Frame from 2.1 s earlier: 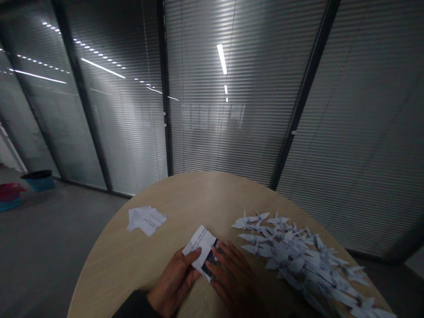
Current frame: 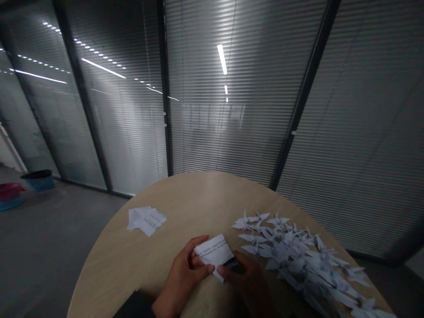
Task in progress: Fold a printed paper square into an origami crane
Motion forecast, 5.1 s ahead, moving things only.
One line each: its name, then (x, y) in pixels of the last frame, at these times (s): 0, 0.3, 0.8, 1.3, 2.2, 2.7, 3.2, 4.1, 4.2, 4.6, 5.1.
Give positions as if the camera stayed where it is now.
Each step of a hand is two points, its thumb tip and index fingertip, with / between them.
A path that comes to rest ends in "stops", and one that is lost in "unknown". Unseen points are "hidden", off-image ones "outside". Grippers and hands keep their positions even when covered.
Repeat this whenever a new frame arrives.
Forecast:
left hand: (217, 269)/(209, 240) (213, 255)/(207, 246) (212, 250)/(212, 249) (210, 247)/(213, 248) (204, 243)/(212, 250) (205, 243)/(214, 250) (213, 252)/(218, 265) (217, 262)/(219, 276) (217, 262)/(217, 283) (217, 264)/(217, 284) (223, 270)/(223, 297)
right hand: (218, 265)/(218, 262) (219, 264)/(219, 262) (216, 266)/(216, 268) (217, 266)/(216, 271) (216, 266)/(217, 272) (217, 269)/(216, 271) (217, 267)/(216, 267) (218, 265)/(217, 265) (218, 268)/(217, 269) (220, 267)/(218, 269) (219, 266)/(219, 271)

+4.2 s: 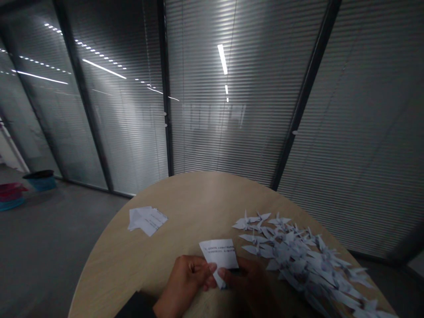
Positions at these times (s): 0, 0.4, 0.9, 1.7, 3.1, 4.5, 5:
printed paper square: (221, 258) (221, 257) (222, 257) (223, 263) (214, 277) (214, 274) (215, 270)
left hand: (218, 262)/(218, 284) (218, 264)/(218, 284) (224, 270)/(224, 298) (213, 258)/(210, 274) (205, 252)/(204, 268) (207, 247)/(207, 260) (207, 246)/(205, 258)
right hand: (219, 268)/(218, 269) (221, 268)/(219, 269) (220, 267)/(220, 272) (216, 272)/(220, 274) (207, 295)/(206, 292) (211, 282)/(212, 282) (224, 256)/(224, 271)

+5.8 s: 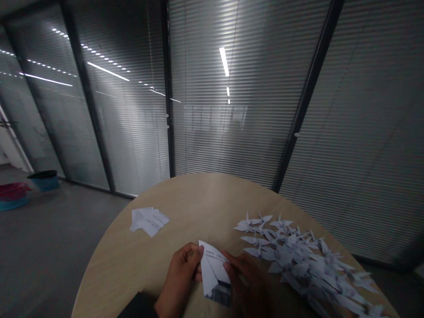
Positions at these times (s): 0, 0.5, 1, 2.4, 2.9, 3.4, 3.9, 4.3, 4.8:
printed paper square: (215, 273) (210, 275) (208, 277) (211, 278) (212, 283) (213, 285) (210, 285) (210, 286) (209, 289)
left hand: (208, 245)/(205, 260) (206, 245)/(203, 262) (206, 246)/(203, 260) (214, 253)/(208, 262) (217, 256)/(213, 265) (215, 252)/(211, 259) (211, 247)/(210, 261) (208, 243)/(209, 266) (208, 245)/(206, 266)
right hand: (227, 263)/(220, 254) (229, 278)/(214, 265) (223, 282)/(209, 268) (219, 265)/(218, 267) (214, 282)/(215, 294) (214, 287)/(220, 297) (214, 289)/(220, 299) (215, 291)/(224, 300) (211, 297)/(224, 303)

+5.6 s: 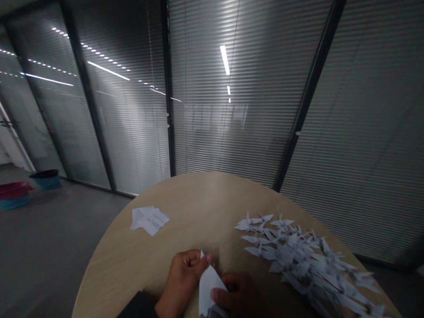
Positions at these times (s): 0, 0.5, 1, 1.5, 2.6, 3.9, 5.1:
printed paper square: (211, 288) (214, 281) (213, 284) (212, 281) (214, 280) (215, 284) (213, 289)
left hand: (215, 253)/(206, 274) (221, 262)/(213, 277) (222, 266)/(212, 278) (220, 262)/(212, 274) (220, 260)/(214, 270) (216, 258)/(211, 266) (209, 250)/(213, 268)
right hand: (211, 294)/(219, 305) (216, 282)/(217, 293) (219, 277)/(221, 293) (220, 274)/(216, 287) (222, 274)/(218, 270) (217, 270)/(214, 277) (219, 275)/(219, 289)

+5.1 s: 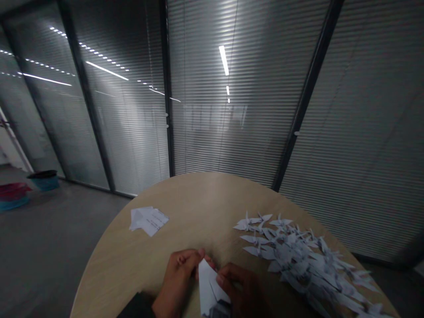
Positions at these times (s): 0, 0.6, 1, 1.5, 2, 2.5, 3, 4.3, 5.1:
printed paper square: (211, 289) (211, 284) (211, 287) (212, 266) (218, 268) (221, 270) (223, 274) (207, 274) (205, 260)
left hand: (207, 250)/(212, 268) (205, 243)/(210, 264) (203, 244)/(208, 264) (199, 238)/(204, 249) (208, 244)/(209, 252) (213, 255)/(210, 249) (214, 266)/(213, 260) (218, 266)/(220, 269) (209, 249)/(213, 250)
right hand: (217, 275)/(217, 289) (218, 272)/(216, 284) (217, 271)/(216, 285) (224, 267)/(221, 253) (226, 261)/(220, 253) (232, 254)/(223, 254) (229, 257)/(228, 268) (221, 280)/(208, 261) (224, 277)/(215, 280)

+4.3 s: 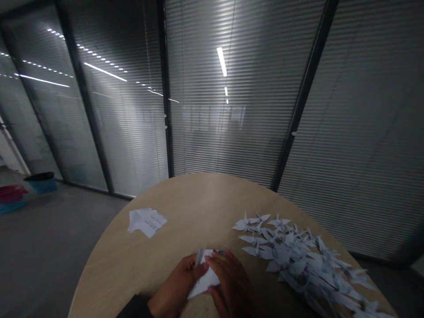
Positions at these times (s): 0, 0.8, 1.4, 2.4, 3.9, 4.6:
printed paper square: (205, 275) (203, 261) (203, 255) (209, 254) (211, 263) (216, 262)
left hand: (216, 266)/(218, 270) (207, 249)/(211, 250) (201, 251)/(207, 244) (208, 252)/(213, 247) (219, 268)/(221, 261) (219, 271)/(212, 246)
right hand: (219, 280)/(206, 261) (222, 278)/(213, 280) (219, 284)/(208, 272) (225, 270)/(221, 273) (222, 266)/(229, 244) (215, 272)/(215, 268)

